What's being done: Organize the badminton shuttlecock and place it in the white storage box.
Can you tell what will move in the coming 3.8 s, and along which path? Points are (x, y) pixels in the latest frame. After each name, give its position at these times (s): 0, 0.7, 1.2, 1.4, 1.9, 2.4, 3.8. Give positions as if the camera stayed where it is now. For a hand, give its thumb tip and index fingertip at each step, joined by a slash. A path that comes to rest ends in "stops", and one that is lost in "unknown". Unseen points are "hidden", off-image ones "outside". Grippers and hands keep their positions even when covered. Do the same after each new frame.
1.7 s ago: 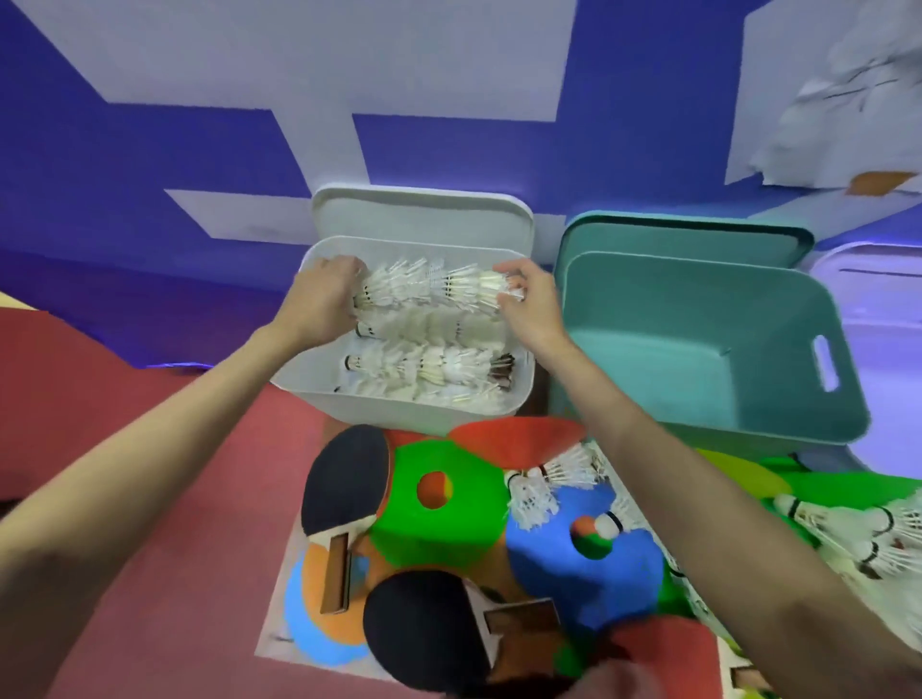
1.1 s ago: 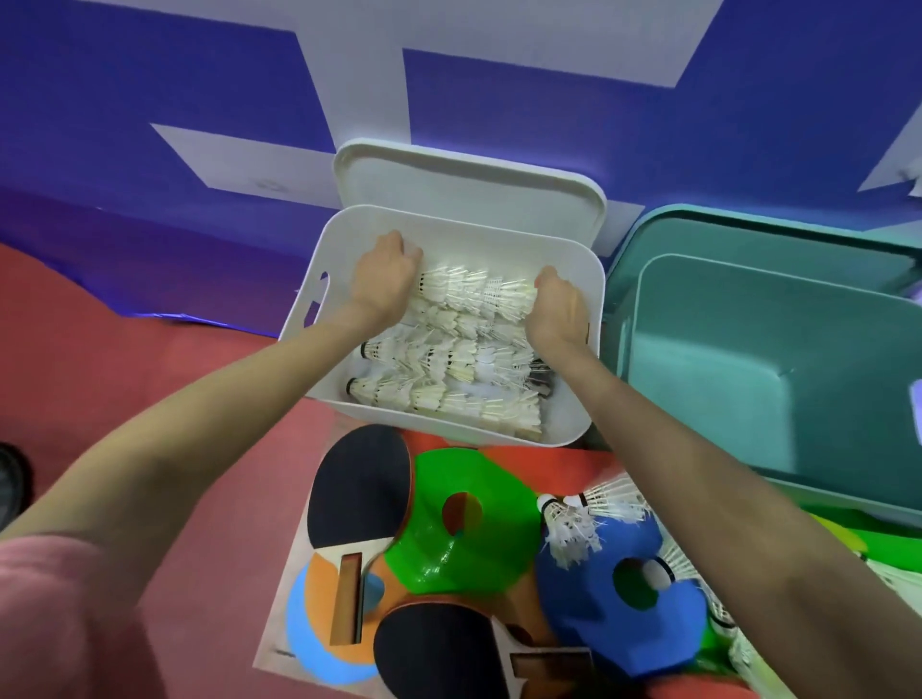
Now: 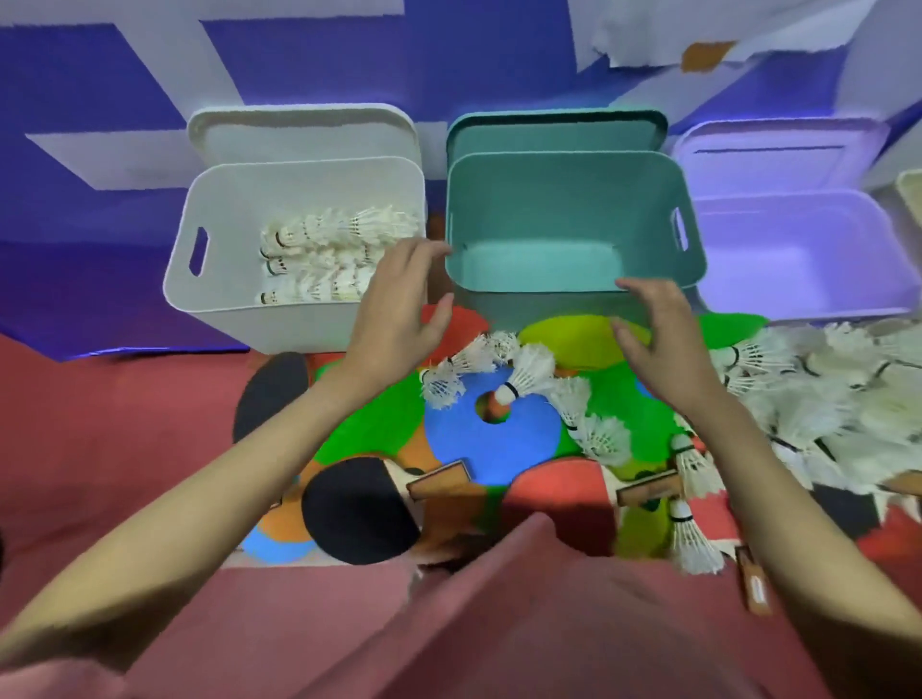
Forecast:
stack of white shuttlecocks: hidden (603, 438) (580, 416) (527, 415) (509, 410) (466, 399) (451, 395)
white shuttlecock: (569, 399) (569, 399) (570, 401) (570, 402) (564, 376) hidden hidden
left hand: (444, 295)/(445, 254) (566, 452)/(566, 422) (581, 447)/(564, 440) (535, 440)/(511, 445) (517, 437)/(504, 415) (475, 432)/(454, 397) (442, 434)/(426, 400)
right hand: (613, 319)/(619, 286) (624, 461)/(614, 449) (608, 433)/(602, 402) (590, 409)/(581, 361) (593, 392)/(583, 396) (542, 378)/(564, 354) (541, 358)/(548, 361)

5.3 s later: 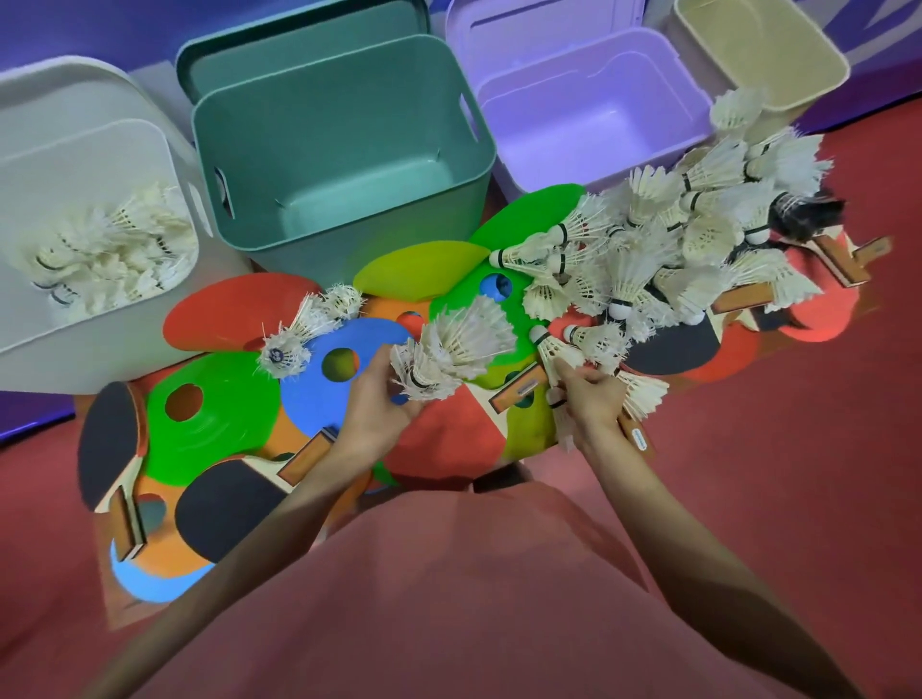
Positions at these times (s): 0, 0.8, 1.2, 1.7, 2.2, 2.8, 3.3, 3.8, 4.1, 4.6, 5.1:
stack of white shuttlecocks: (449, 350) (466, 345) (487, 334) (504, 345) (508, 349) (519, 337) (477, 333) (471, 333) (486, 330) (437, 310) (401, 321)
white shuttlecock: hidden hidden (624, 386) (639, 389) (640, 327) (587, 306) hidden hidden hidden hidden hidden
white shuttlecock: hidden hidden (576, 425) (576, 425) (576, 425) (576, 425) (572, 422) (613, 372) (580, 303) hidden hidden
left hand: (441, 389)/(421, 359) (443, 390)/(427, 353) (462, 391)/(442, 348) (475, 393)/(465, 348) (479, 392)/(469, 344) (467, 399)/(467, 348) (434, 393)/(433, 341) (431, 387)/(426, 335) (428, 392)/(421, 339) (397, 389)/(385, 336) (367, 404)/(352, 352)
right hand: (559, 362)/(567, 378) (530, 345)/(521, 342) (652, 346)/(647, 325) (654, 393)/(659, 396) (671, 344)/(672, 341) (633, 324)/(625, 313) (601, 427)/(609, 439) (631, 391)/(629, 397) (601, 313)/(595, 311) (601, 282)/(593, 273) (581, 313)/(569, 302)

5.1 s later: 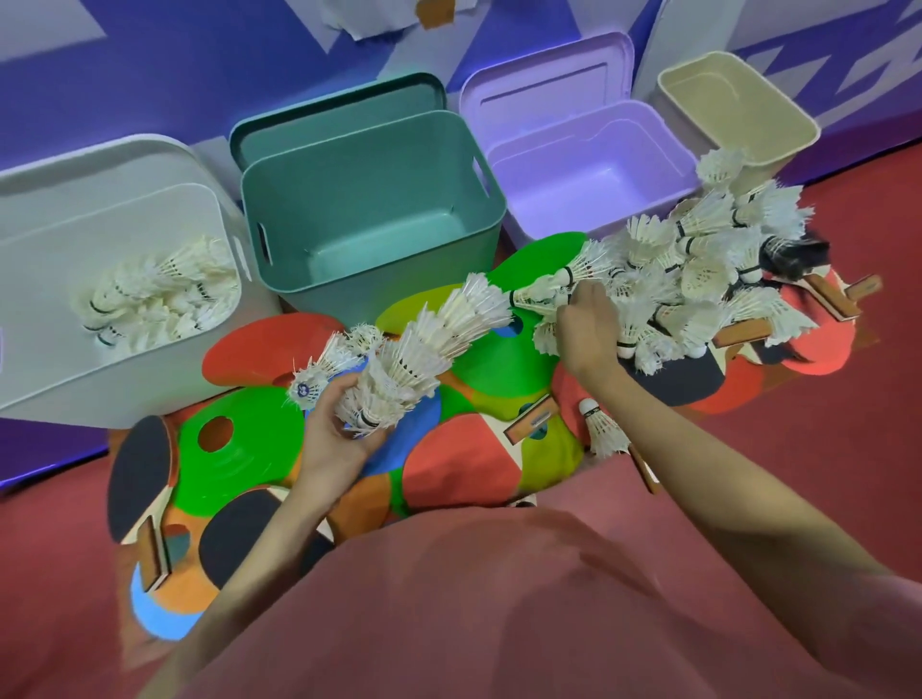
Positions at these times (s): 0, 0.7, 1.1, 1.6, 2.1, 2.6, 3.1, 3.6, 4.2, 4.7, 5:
stack of white shuttlecocks: (424, 353) (415, 346) (407, 350) (421, 341) (431, 332) (350, 314) (88, 252) (139, 307) (149, 305) (175, 303) (175, 303)
white shuttlecock: (547, 294) (542, 294) (512, 274) (499, 285) (518, 280) hidden hidden hidden hidden hidden hidden
left hand: (392, 431)/(378, 382) (386, 418)/(371, 373) (376, 425)/(360, 379) (377, 432)/(360, 387) (380, 421)/(367, 373) (313, 398)/(285, 346) (44, 332)/(4, 288) (70, 338)/(85, 312) (85, 357)/(71, 319) (102, 298)/(64, 254) (299, 327)/(288, 282)
right hand: (590, 347)/(578, 337) (564, 288)/(564, 300) (530, 277)/(516, 290) (501, 292)/(498, 309) (525, 278)/(509, 278) (443, 271)/(440, 270) (189, 233)/(177, 228) (212, 280)/(190, 270) (216, 279)/(207, 273) (191, 251)/(184, 193) (432, 335)/(455, 297)

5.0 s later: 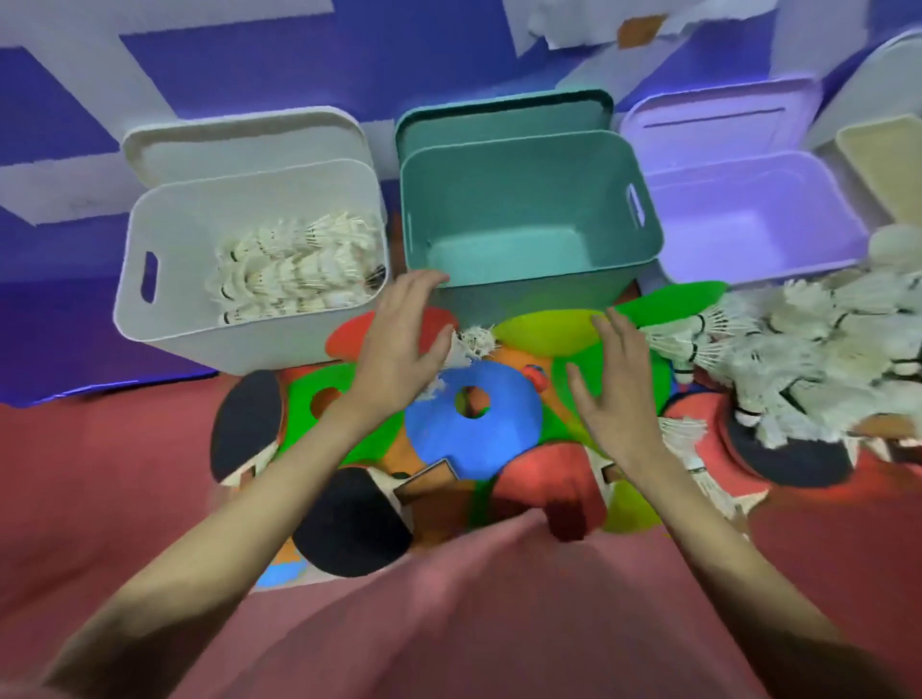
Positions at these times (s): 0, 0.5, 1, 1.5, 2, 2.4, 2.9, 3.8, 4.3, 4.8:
stack of white shuttlecocks: hidden (683, 342) (691, 340) (693, 355) (767, 370) (747, 370) (750, 375) (749, 370) (752, 349) (687, 351)
white shuttlecock: hidden hidden hidden hidden hidden (848, 311) (848, 311) (793, 300) (798, 324) hidden
left hand: (445, 327)/(444, 281) (615, 409)/(622, 364) (658, 353)/(671, 298) (672, 377)/(664, 336) (727, 398)/(716, 355) (717, 398)/(705, 353) (718, 402)/(709, 358) (712, 399)/(696, 354) (681, 388)/(659, 347) (651, 392)/(628, 353)
right hand: (570, 363)/(593, 326) (730, 457)/(753, 417) (794, 442)/(809, 407) (780, 392)/(759, 365) (778, 392)/(759, 379) (871, 392)/(866, 361) outside/(916, 346) (802, 314)/(803, 311) (829, 345)/(821, 340) (777, 296)/(776, 284)

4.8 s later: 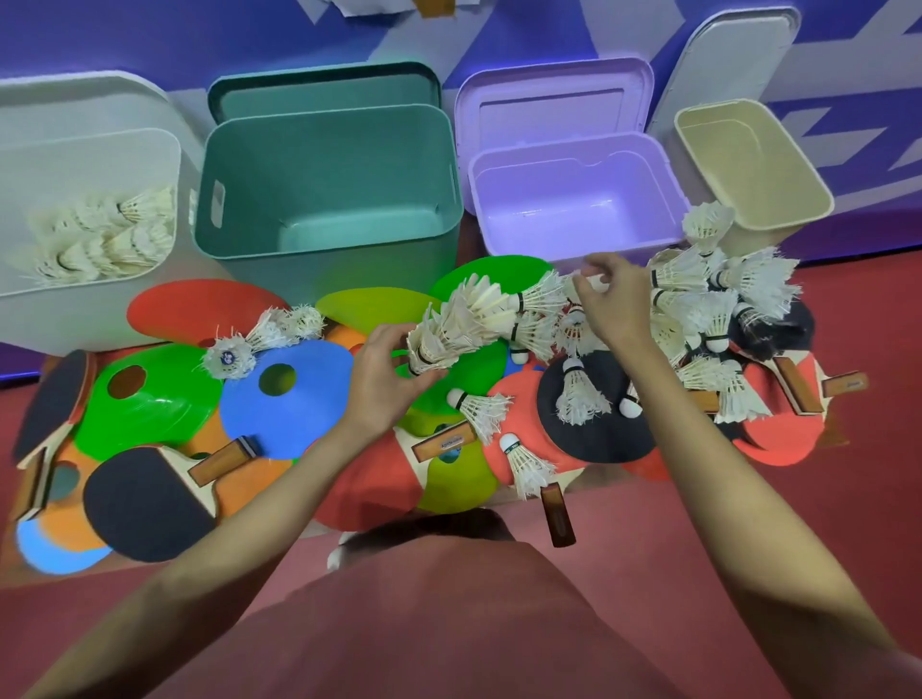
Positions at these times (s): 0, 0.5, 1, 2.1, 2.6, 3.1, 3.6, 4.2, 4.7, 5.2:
stack of white shuttlecocks: (461, 324) (442, 326) (448, 322) (445, 322) (480, 311) (498, 316) (493, 310) (492, 306) (519, 298) (504, 327)
white shuttlecock: (583, 285) (534, 271) (480, 294) hidden hidden hidden hidden hidden hidden hidden
white shuttlecock: hidden hidden hidden (551, 246) (529, 280) hidden hidden hidden hidden hidden
white shuttlecock: hidden hidden hidden hidden hidden (628, 284) (611, 247) (598, 267) (600, 272) (586, 298)
left hand: (443, 369)/(423, 329) (427, 370)/(405, 331) (427, 369)/(405, 331) (417, 369)/(400, 334) (442, 374)/(424, 336) (456, 373)/(437, 335) (450, 367)/(432, 329) (447, 366)/(433, 326) (457, 364)/(445, 319) (442, 389)/(428, 345)
right hand: (575, 273)/(581, 262) (548, 262)/(556, 244) (500, 309)/(495, 277) (585, 272)/(576, 269) (571, 306)/(561, 300) (633, 279)/(626, 276) (631, 263)/(631, 259) (616, 274)/(622, 266) (616, 275)/(622, 260) (612, 292)/(610, 273)

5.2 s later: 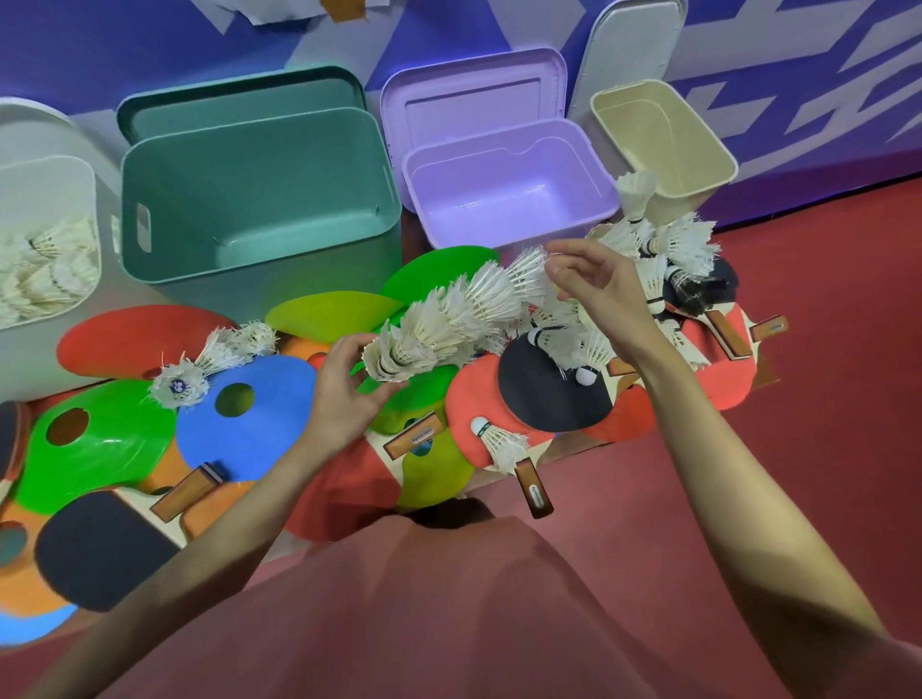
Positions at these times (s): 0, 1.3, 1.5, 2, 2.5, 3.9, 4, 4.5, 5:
stack of white shuttlecocks: (455, 313) (438, 333) (361, 334) (40, 248) outside (17, 325) (12, 324) (7, 324) (16, 323)
left hand: (405, 382)/(384, 341) (371, 403)/(350, 364) (275, 391)/(258, 353) outside outside outside outside outside outside
right hand: (549, 266)/(546, 249) (533, 312)/(532, 281) (472, 298)/(454, 279) (169, 216)/(150, 210) (61, 242)/(44, 242) (90, 266)/(92, 267) (77, 283)/(80, 271) (100, 304)/(68, 296) (81, 272)/(78, 253)

